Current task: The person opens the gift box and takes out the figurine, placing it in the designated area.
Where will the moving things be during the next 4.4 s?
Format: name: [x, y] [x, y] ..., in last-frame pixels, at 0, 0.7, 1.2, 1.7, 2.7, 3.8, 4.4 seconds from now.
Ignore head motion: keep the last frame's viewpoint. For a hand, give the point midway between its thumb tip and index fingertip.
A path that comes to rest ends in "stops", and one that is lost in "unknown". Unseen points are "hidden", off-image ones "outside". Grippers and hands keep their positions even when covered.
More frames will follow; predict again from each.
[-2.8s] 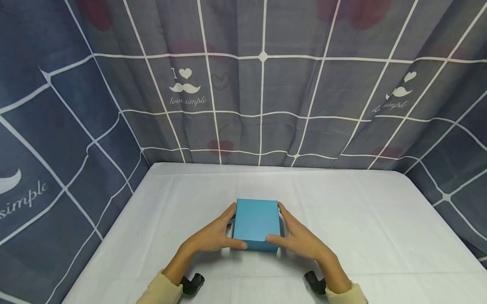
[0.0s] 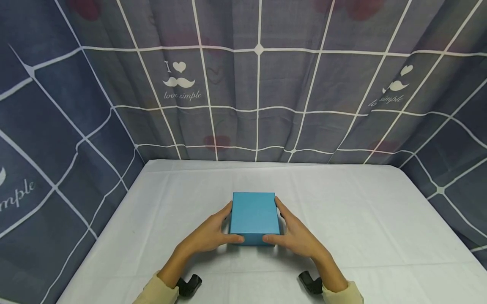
blue square box lid: [254, 215] [252, 212] [248, 211] [237, 214] [220, 214] [210, 215] [202, 216]
left hand: [237, 219] [235, 216] [231, 215] [220, 220] [209, 227] [207, 207] [193, 207]
right hand: [268, 217] [268, 214] [269, 207] [255, 210] [231, 207] [218, 204] [230, 206]

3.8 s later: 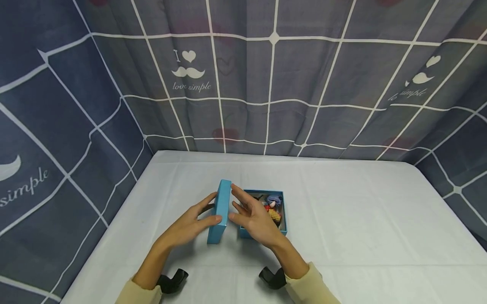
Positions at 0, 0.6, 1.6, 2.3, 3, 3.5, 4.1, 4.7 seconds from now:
blue square box lid: [220, 211] [211, 212] [198, 219] stops
left hand: [216, 203] [203, 203] [181, 223] [211, 223] [244, 217] stops
right hand: [229, 200] [241, 203] [263, 201] [264, 201] [262, 201] [256, 201] [252, 204] [250, 201]

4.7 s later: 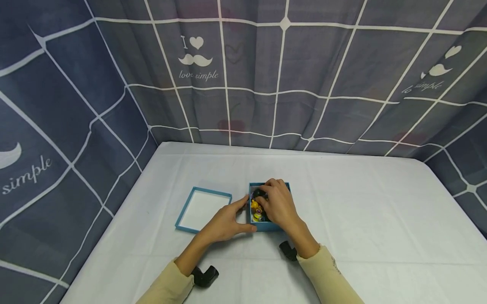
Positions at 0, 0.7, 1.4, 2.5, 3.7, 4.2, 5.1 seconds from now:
black and purple pointy-eared figurine: [259, 194] [261, 194] [261, 194] [261, 194] [262, 189] [262, 189] [269, 189]
right hand: [256, 195] [253, 194] [253, 194] [254, 194] [255, 190] [254, 190] [265, 190]

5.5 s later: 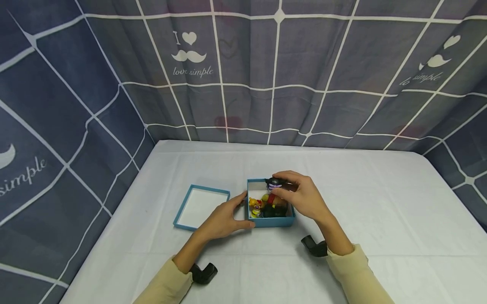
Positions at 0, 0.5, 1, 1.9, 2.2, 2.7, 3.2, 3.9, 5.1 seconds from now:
black and purple pointy-eared figurine: [275, 184] [287, 184] [296, 186] [306, 189] [307, 189] [308, 189] stops
right hand: [271, 185] [284, 186] [293, 187] [304, 190] [305, 189] [306, 188] [308, 187] [309, 184] [315, 180]

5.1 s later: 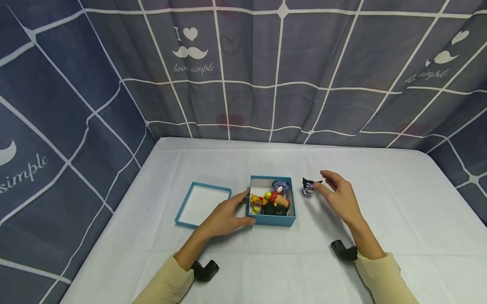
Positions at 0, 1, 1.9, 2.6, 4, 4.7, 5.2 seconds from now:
right hand: [318, 178] [288, 184] [269, 187] [273, 184] [272, 182] [267, 189] [268, 187]

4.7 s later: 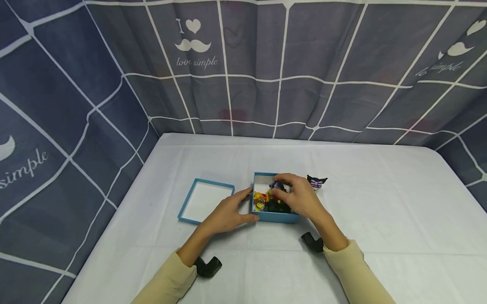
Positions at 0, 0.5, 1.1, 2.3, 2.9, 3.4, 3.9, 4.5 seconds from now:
small blue-gray figurine: [278, 186] [278, 185] [278, 184] [296, 181] [329, 184] [338, 189] [331, 190] [330, 190]
right hand: [271, 186] [272, 184] [273, 184] [294, 180] [328, 183] [337, 188] [330, 187] [329, 189]

